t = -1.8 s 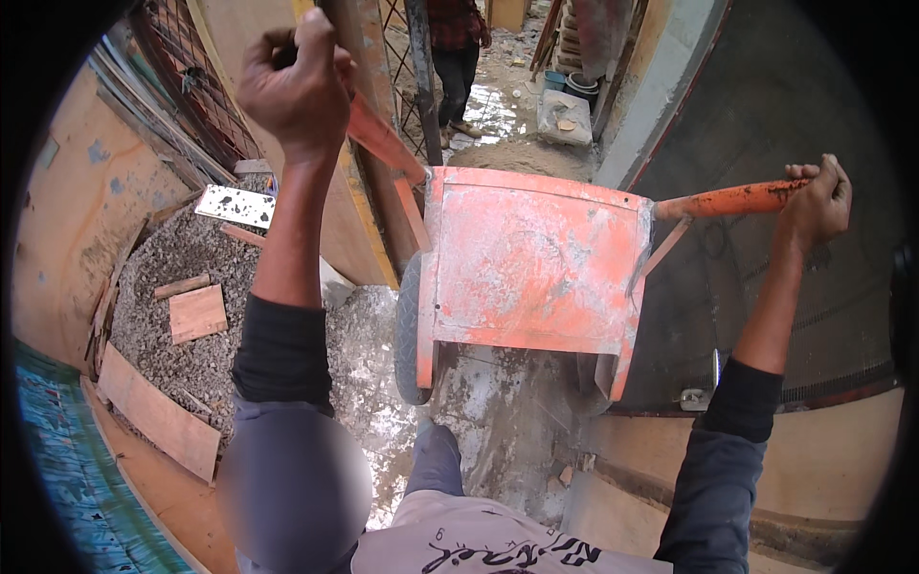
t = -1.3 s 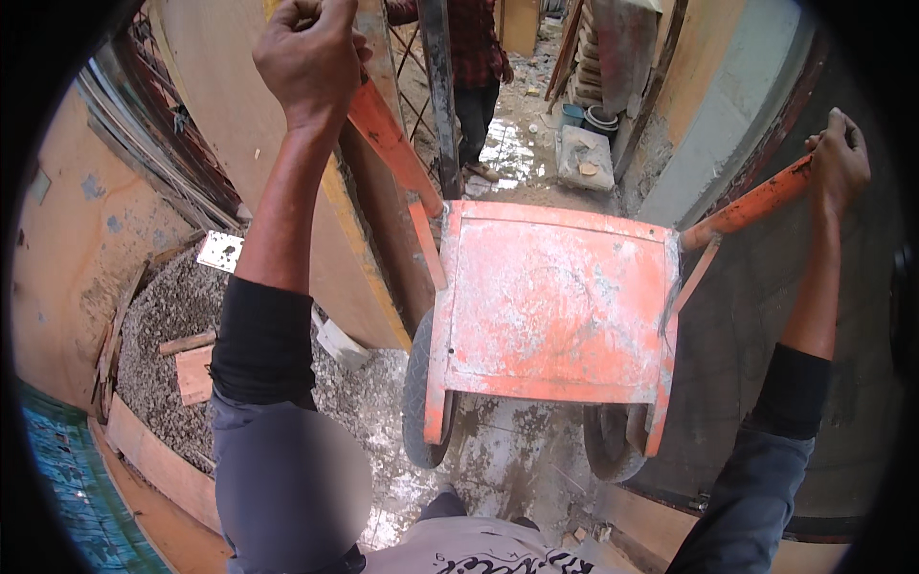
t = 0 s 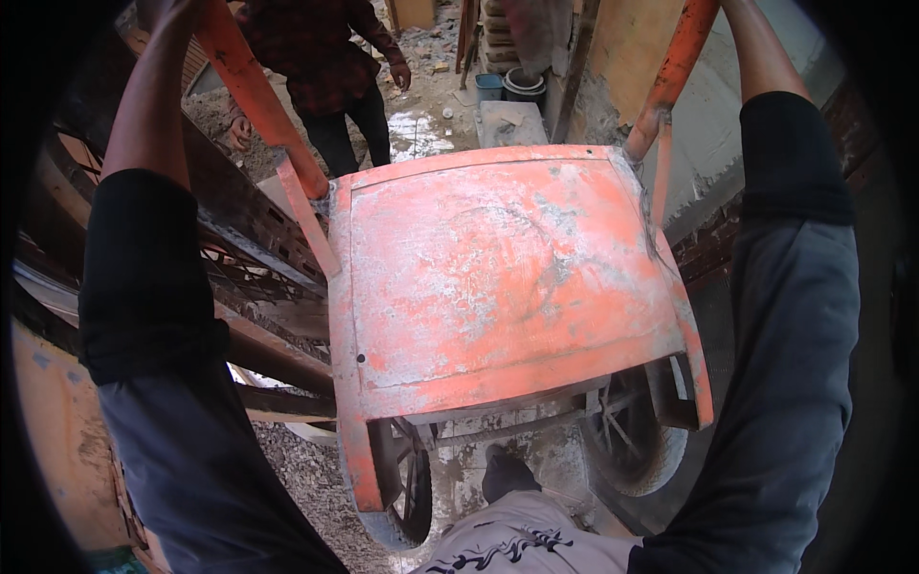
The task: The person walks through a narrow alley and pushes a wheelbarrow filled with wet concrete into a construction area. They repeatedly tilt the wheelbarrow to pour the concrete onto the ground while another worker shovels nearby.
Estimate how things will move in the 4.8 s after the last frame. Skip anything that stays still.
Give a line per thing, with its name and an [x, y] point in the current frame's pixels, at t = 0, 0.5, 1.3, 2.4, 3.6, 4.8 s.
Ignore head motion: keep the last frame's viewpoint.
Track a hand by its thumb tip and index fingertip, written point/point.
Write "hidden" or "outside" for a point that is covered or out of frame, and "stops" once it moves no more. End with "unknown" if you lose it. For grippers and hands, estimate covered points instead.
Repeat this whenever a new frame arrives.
orange two-wheeled wheelbarrow: [493, 307] [478, 243] [461, 220] [465, 228] outside outside

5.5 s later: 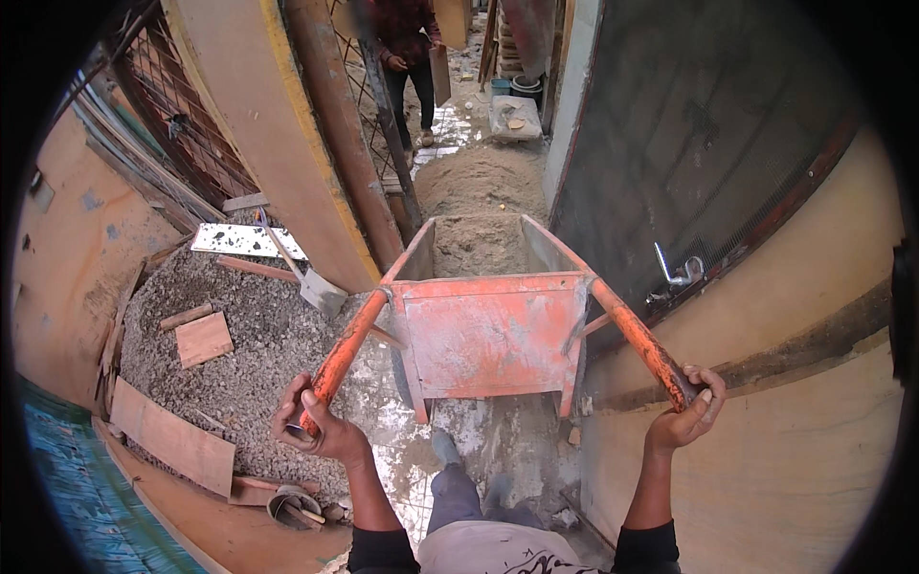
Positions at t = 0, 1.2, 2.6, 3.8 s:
orange two-wheeled wheelbarrow: [488, 319] [505, 379] [475, 354] [453, 416]
left hand: [305, 395]/[291, 404] [340, 393]/[321, 398] [278, 391]/[267, 393] [277, 429]/[267, 428]
right hand: [707, 393]/[702, 371] [710, 377]/[719, 352] [691, 414]/[676, 405] [690, 484]/[684, 457]

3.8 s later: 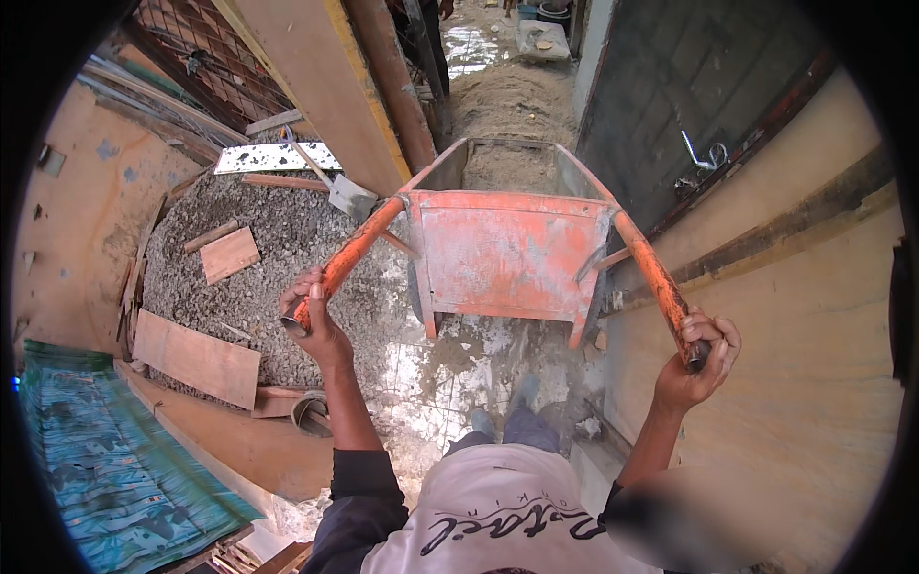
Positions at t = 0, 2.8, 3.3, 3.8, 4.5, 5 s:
orange two-wheeled wheelbarrow: [508, 241] hidden hidden [510, 56] [513, 59] [505, 46]

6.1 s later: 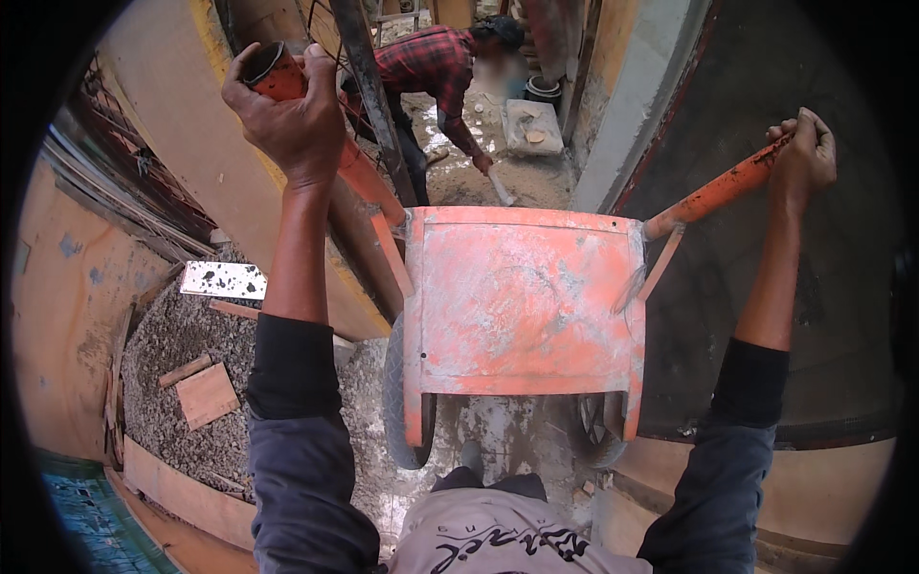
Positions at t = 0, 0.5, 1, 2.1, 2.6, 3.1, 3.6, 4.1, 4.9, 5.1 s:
orange two-wheeled wheelbarrow: [524, 304] [547, 558] outside [506, 545] [503, 521] [499, 529] [508, 544] [498, 527] outside [507, 553]
left hand: [316, 49]/[265, 53] [162, 324]/[129, 339] [277, 532]/[251, 539] outside/[300, 573] outside outside outside outside outside outside
right hand: [801, 111]/[796, 109] [858, 370]/[863, 348] [744, 555]/[750, 543] outside/[670, 570] outside outside outside outside outside outside

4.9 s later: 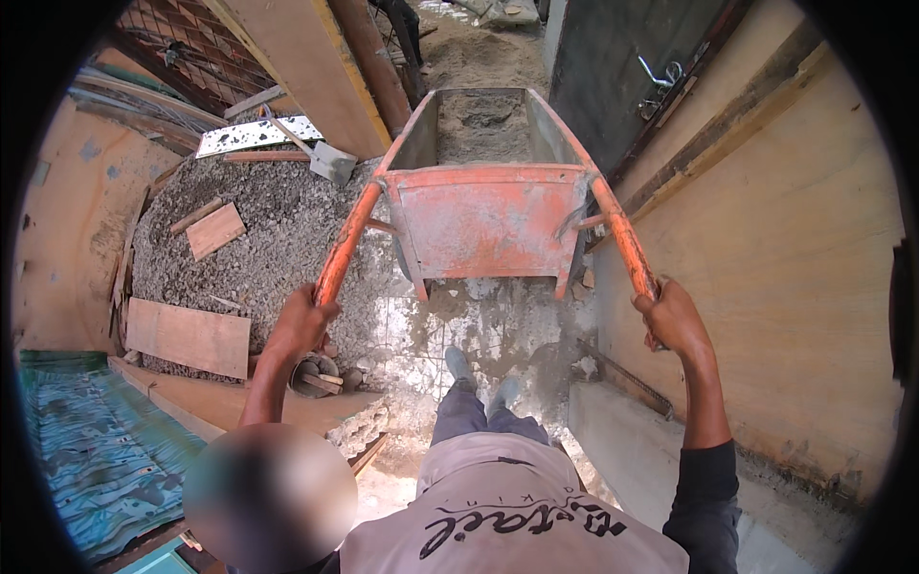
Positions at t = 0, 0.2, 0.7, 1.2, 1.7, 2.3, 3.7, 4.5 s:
orange two-wheeled wheelbarrow: [485, 198] [481, 204] [483, 224] [484, 232] [492, 231] [495, 222] [484, 238] [478, 267]
left hand: [336, 309]/[326, 305] [351, 385]/[337, 374] [355, 308]/[345, 310] [380, 427]/[364, 421] [338, 302]/[324, 307] [373, 395]/[355, 389] [367, 394]/[351, 394] [346, 350]/[342, 372]
right hand: [638, 300]/[648, 304] [609, 383]/[623, 376] [621, 312]/[634, 312] [586, 424]/[604, 414] [641, 280]/[650, 298] [628, 387]/[645, 378] [612, 395]/[633, 381] [650, 350]/[659, 353]

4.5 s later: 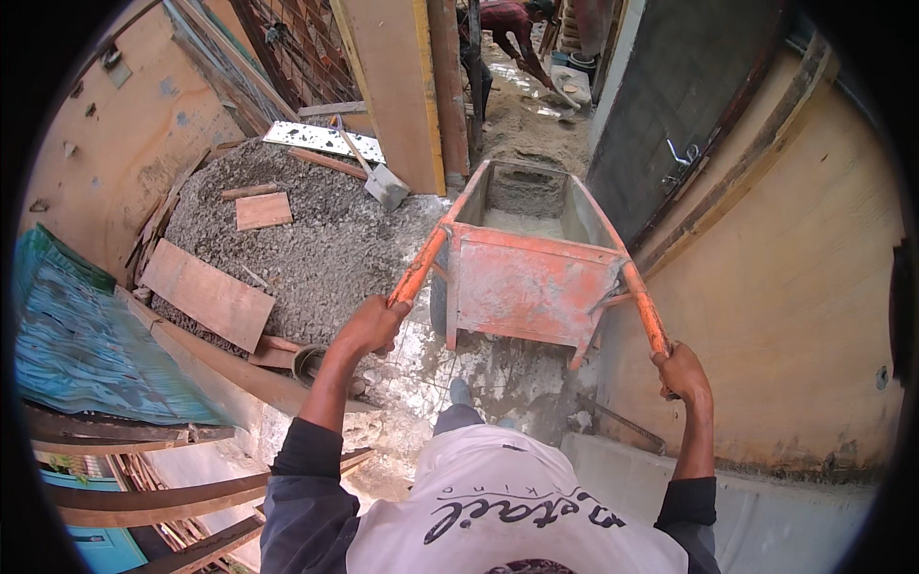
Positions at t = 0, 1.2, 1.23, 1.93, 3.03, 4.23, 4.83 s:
orange two-wheeled wheelbarrow: [531, 261] [502, 275] [503, 275] [507, 251] [509, 228] [536, 248] [539, 308]
left hand: [408, 306]/[394, 328] [462, 332]/[467, 315] [465, 336]/[471, 320] [431, 372]/[453, 360] [358, 286]/[356, 285] [445, 215]/[445, 218] [462, 170]/[460, 173]
right hand: [654, 357]/[662, 365] [731, 339]/[734, 356] [734, 341]/[736, 357] [714, 339]/[722, 343] [473, 291]/[502, 284] [446, 334]/[475, 334] [417, 413]/[434, 416]

